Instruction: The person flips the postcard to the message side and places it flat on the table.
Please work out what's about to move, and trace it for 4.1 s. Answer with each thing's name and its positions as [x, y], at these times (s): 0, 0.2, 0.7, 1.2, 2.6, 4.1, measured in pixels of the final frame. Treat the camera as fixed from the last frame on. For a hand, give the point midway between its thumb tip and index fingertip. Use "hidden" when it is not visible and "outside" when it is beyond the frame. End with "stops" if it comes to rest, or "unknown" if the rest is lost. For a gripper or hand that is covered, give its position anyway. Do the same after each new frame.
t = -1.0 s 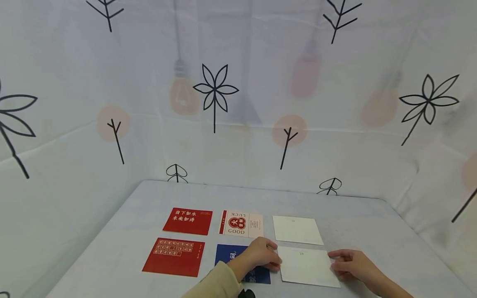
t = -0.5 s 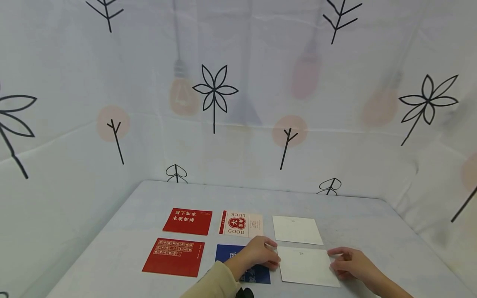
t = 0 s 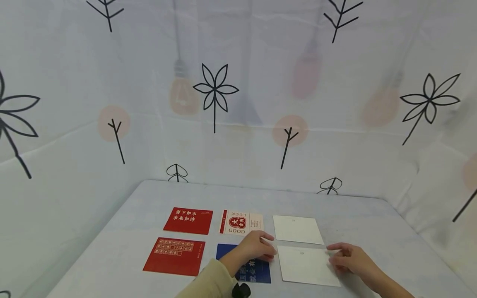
left hand: [283, 248] [281, 247] [277, 246] [272, 243] [255, 232] [238, 223]
right hand: [336, 256] [335, 256] [328, 252] [318, 248] [297, 239] [279, 230]

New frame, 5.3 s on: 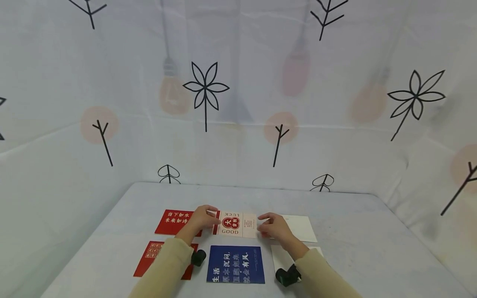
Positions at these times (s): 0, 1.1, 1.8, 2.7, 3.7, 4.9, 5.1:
pink and red GOOD LUCK postcard with white back: [236, 224] [237, 225] [238, 225] [239, 225] [238, 220] [238, 213] [237, 212]
right hand: [265, 225] [263, 225] [266, 225] [266, 226] [266, 222] [266, 215] [266, 214]

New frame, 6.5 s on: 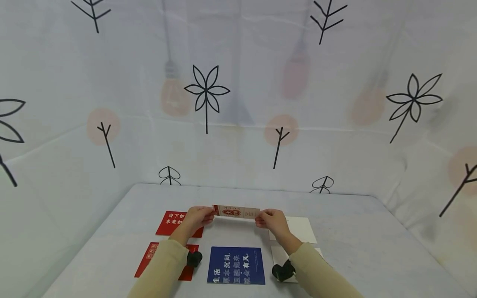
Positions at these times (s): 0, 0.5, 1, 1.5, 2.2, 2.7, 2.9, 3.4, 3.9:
pink and red GOOD LUCK postcard with white back: [237, 212] [237, 213] [235, 215] [234, 217] [234, 221] [235, 223] stops
left hand: [219, 210] [220, 211] [220, 212] [219, 213] [219, 218] [219, 221] stops
right hand: [265, 215] [264, 215] [264, 217] [264, 216] [264, 220] [264, 223] [264, 223] [263, 225] [262, 227]

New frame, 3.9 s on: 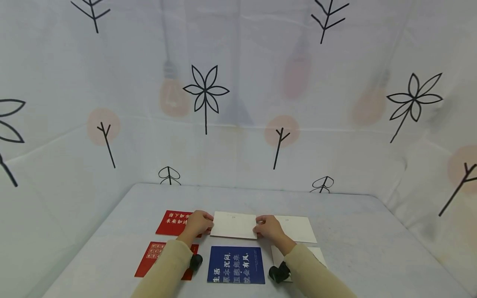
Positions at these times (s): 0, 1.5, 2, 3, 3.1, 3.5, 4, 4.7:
left hand: [220, 223] [220, 225] [220, 224] [222, 225] [222, 226] [222, 229] [223, 232] [219, 235]
right hand: [262, 227] [262, 228] [261, 227] [262, 229] [262, 230] [262, 233] [261, 237] [260, 245]

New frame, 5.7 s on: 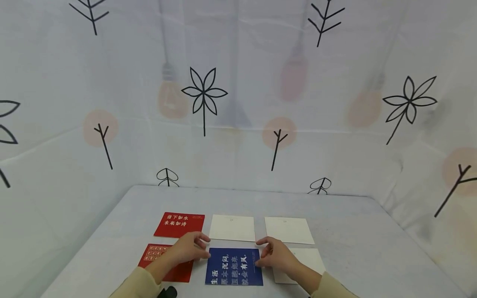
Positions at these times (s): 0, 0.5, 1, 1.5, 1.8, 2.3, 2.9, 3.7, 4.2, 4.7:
blue postcard with white lettering and white back: [234, 267] [234, 267] [234, 266] [234, 266] [234, 266] [234, 265] [233, 258] [231, 250] stops
left hand: [216, 250] [216, 258] [216, 260] [215, 260] [216, 259] [217, 257] [214, 250] [213, 247] [213, 243] [213, 241]
right hand: [263, 256] [264, 258] [263, 259] [264, 259] [264, 259] [264, 258] [264, 254] [263, 247] [264, 244] [260, 249]

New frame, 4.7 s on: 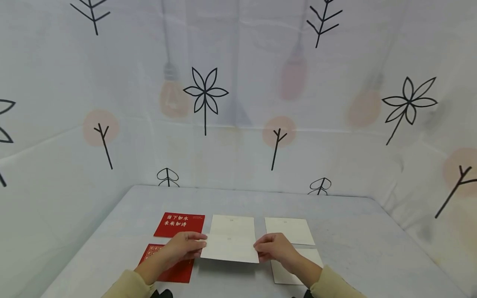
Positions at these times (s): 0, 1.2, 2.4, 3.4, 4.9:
blue postcard with white lettering and white back: [231, 248] [230, 262] stops
left hand: [213, 241] [214, 255] [211, 242] [186, 229] [166, 222]
right hand: [261, 249] [261, 259] [256, 249] [236, 234] [209, 226]

